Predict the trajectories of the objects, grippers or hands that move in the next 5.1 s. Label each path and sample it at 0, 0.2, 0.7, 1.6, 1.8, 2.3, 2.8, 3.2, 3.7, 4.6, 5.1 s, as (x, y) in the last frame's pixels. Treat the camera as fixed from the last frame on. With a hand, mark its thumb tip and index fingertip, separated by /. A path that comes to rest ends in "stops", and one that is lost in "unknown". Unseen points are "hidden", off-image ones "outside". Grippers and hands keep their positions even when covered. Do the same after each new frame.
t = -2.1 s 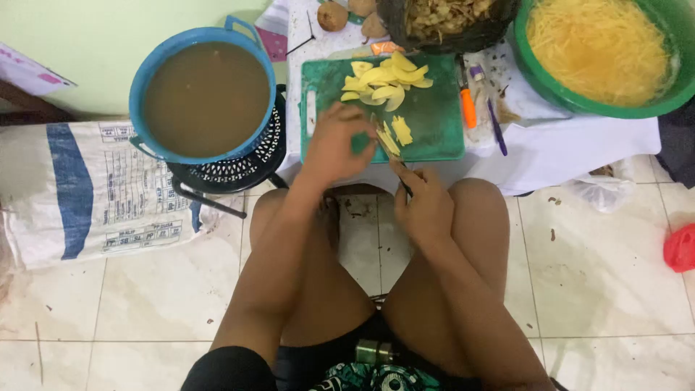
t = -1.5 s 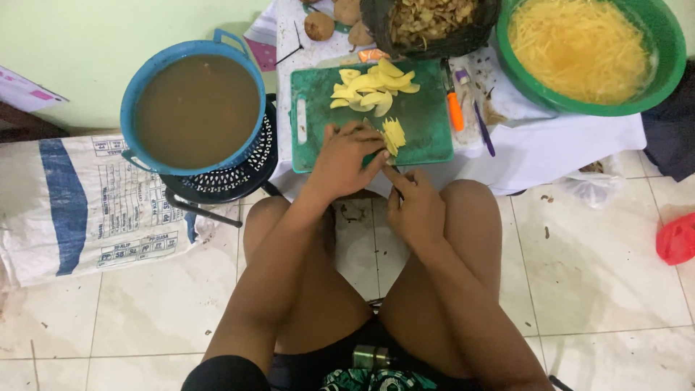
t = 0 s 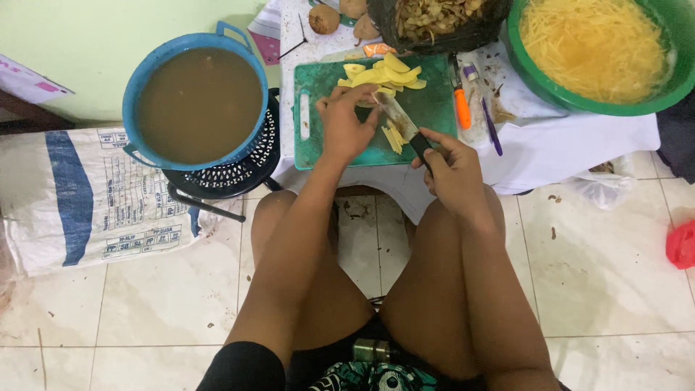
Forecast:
black-handled kitchen knife: (409, 130) (408, 129) (401, 144) (369, 150) (365, 152) (362, 148) (373, 144) (361, 150) (377, 147) (399, 144) (412, 137)
thin pale potato slice: (375, 98) (368, 96) (352, 127) (356, 131) (353, 131) (357, 130) (355, 134) (373, 131) (381, 136) hidden hidden
left hand: (378, 109)/(377, 92) (366, 100)/(363, 98) (347, 131)/(348, 122) (351, 143)/(353, 142) (352, 142)/(353, 141) (352, 140)/(353, 139) (346, 138)/(347, 137) (347, 138)/(347, 136) (346, 139)/(345, 136) (365, 102)/(367, 90) (372, 99)/(367, 92)
right hand: (433, 153)/(422, 130) (432, 154)/(421, 130) (413, 175)/(411, 149) (382, 184)/(377, 154) (377, 186)/(371, 156) (370, 181)/(367, 148) (383, 180)/(379, 152) (371, 186)/(367, 155) (389, 179)/(385, 150) (402, 178)/(408, 146) (413, 174)/(424, 141)

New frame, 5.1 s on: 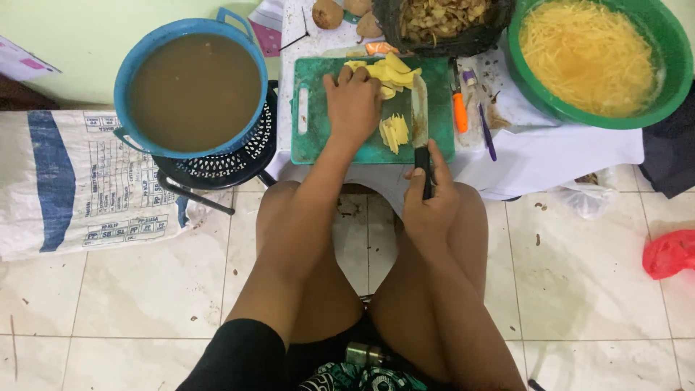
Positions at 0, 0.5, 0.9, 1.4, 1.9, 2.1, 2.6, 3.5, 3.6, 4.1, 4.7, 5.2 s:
black-handled kitchen knife: (420, 137) (421, 138) (420, 135) (416, 137) (389, 147) (378, 149) (370, 155) (369, 155) (369, 155) (367, 154) (369, 150) (362, 155)
yellow potato slice: hidden hidden hidden (355, 57) (327, 108) (349, 138) (352, 140) (356, 143) (356, 143) (357, 142) (354, 140) (360, 138)
left hand: (379, 95)/(374, 88) (371, 100)/(376, 89) (380, 94)/(380, 82) (379, 86)/(377, 82) (340, 115)/(333, 105) (362, 141)/(356, 135) (344, 146)/(349, 136) (351, 150)/(349, 148) stops
right hand: (419, 174)/(432, 142) (419, 174)/(431, 143) (419, 171)/(430, 141) (415, 174)/(426, 143) (399, 172)/(398, 145) (389, 177)/(388, 150) (386, 184)/(378, 154) (384, 184)/(374, 156) (383, 184)/(373, 156) (381, 187)/(372, 157) (382, 182)/(375, 152) (378, 189)/(367, 159)

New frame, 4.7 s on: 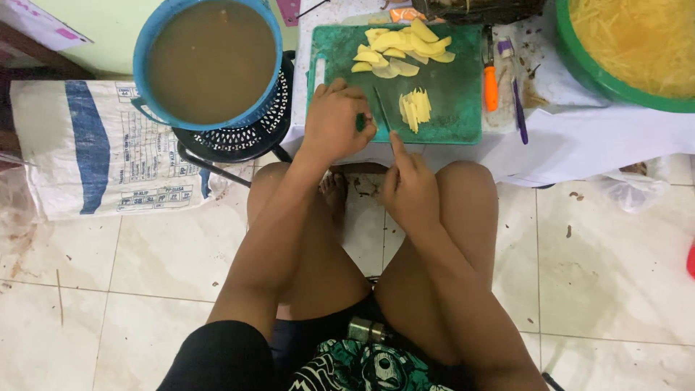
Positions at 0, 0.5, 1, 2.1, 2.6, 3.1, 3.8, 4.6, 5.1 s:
black-handled kitchen knife: (388, 128) (380, 133) (374, 121) (374, 125) (379, 128) (373, 129) (375, 132) stops
left hand: (368, 122)/(366, 120) (369, 124)/(367, 120) (367, 127)/(366, 123) (367, 129)/(366, 123) (366, 129)/(363, 125) (366, 127)/(364, 123) (348, 118)/(347, 119) (355, 129)/(356, 124) (335, 104)/(340, 101)
right hand: (399, 163)/(394, 130) (395, 171)/(385, 137) (387, 159)/(380, 125) (387, 162)/(380, 129) (392, 167)/(385, 134) (385, 168)/(378, 133) (388, 169)/(381, 135) (384, 167)/(383, 134) (385, 172)/(378, 139)

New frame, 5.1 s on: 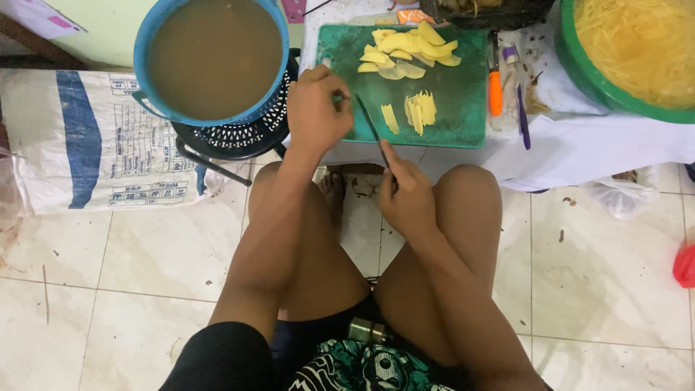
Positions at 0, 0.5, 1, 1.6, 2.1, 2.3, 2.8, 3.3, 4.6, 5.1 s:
black-handled kitchen knife: (376, 136) (415, 124) (426, 118) (421, 118) (409, 120) (398, 125) (400, 127) (401, 125) (389, 126) (387, 122)
yellow potato slice: (390, 118) (420, 112) stops
narrow potato slice: hidden hidden hidden (365, 62) (359, 70) (373, 90) (375, 94) (387, 114) (382, 112) (382, 111)
left hand: (340, 104)/(346, 101) (396, 128)/(412, 107) (362, 75)/(361, 62) (367, 61)/(363, 57) (359, 70)/(356, 71) (361, 97)/(359, 98) (368, 104)/(375, 94) (377, 118)/(388, 110) (378, 120)/(378, 118) (378, 120)/(379, 115)
right hand: (390, 174)/(384, 141) (422, 160)/(418, 129) (425, 155)/(433, 121) (419, 157)/(428, 123) (413, 159)/(416, 124) (406, 160)/(407, 128) (412, 157)/(407, 126) (414, 156)/(412, 127) (398, 166)/(394, 133) (394, 163)/(391, 129)

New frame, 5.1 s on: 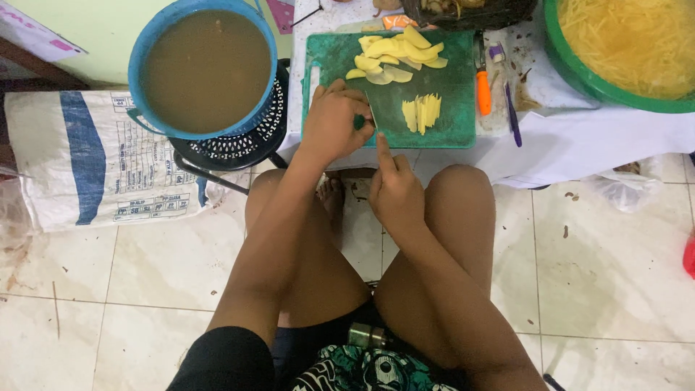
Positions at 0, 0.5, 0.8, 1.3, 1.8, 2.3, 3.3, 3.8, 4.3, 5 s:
black-handled kitchen knife: (376, 128) (385, 130) (376, 131) (381, 123) (375, 133) (373, 126) (373, 131) (375, 130) (366, 137) (408, 126)
narrow potato slice: (371, 117) (374, 118) (371, 118) hidden hidden hidden (366, 120) (366, 120) (366, 119) (398, 115)
left hand: (368, 126)/(369, 122) (368, 126)/(368, 124) (368, 126)/(367, 123) (365, 125)/(364, 123) (366, 129)/(365, 124) (366, 127)/(365, 124) (360, 127)/(359, 123) (364, 124)/(362, 122) (332, 106)/(339, 102) (373, 126)/(394, 113)
right hand: (385, 168)/(380, 135) (393, 167)/(389, 135) (386, 170)/(381, 138) (388, 161)/(385, 126) (385, 169)/(378, 137) (381, 162)/(379, 128) (384, 169)/(380, 135) (383, 164)/(379, 132) (379, 172)/(374, 138) (408, 166)/(403, 130)

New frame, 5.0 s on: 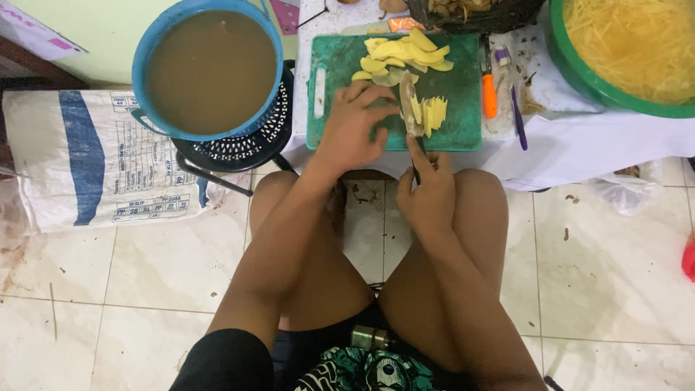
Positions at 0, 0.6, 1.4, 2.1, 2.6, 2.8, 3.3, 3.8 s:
black-handled kitchen knife: (414, 127) (414, 134) (385, 125) (389, 142) (394, 138) stops
small yellow potato slice: (362, 76) (362, 76) (362, 74) (361, 109) (368, 104) (369, 106) (369, 105) (373, 115)
left hand: (379, 127)/(400, 114) (398, 132)/(423, 117) (346, 102)/(361, 71) (356, 116)/(357, 114) (363, 113)/(367, 103) (364, 111)/(367, 107) (369, 113)/(365, 102) (364, 111)/(368, 108)
right hand: (414, 167)/(409, 131) (412, 173)/(406, 139) (396, 152)/(396, 128) (414, 163)/(403, 141) (421, 163)/(409, 138) (419, 162)/(408, 136) (418, 161)/(408, 136) (408, 159)/(403, 131)

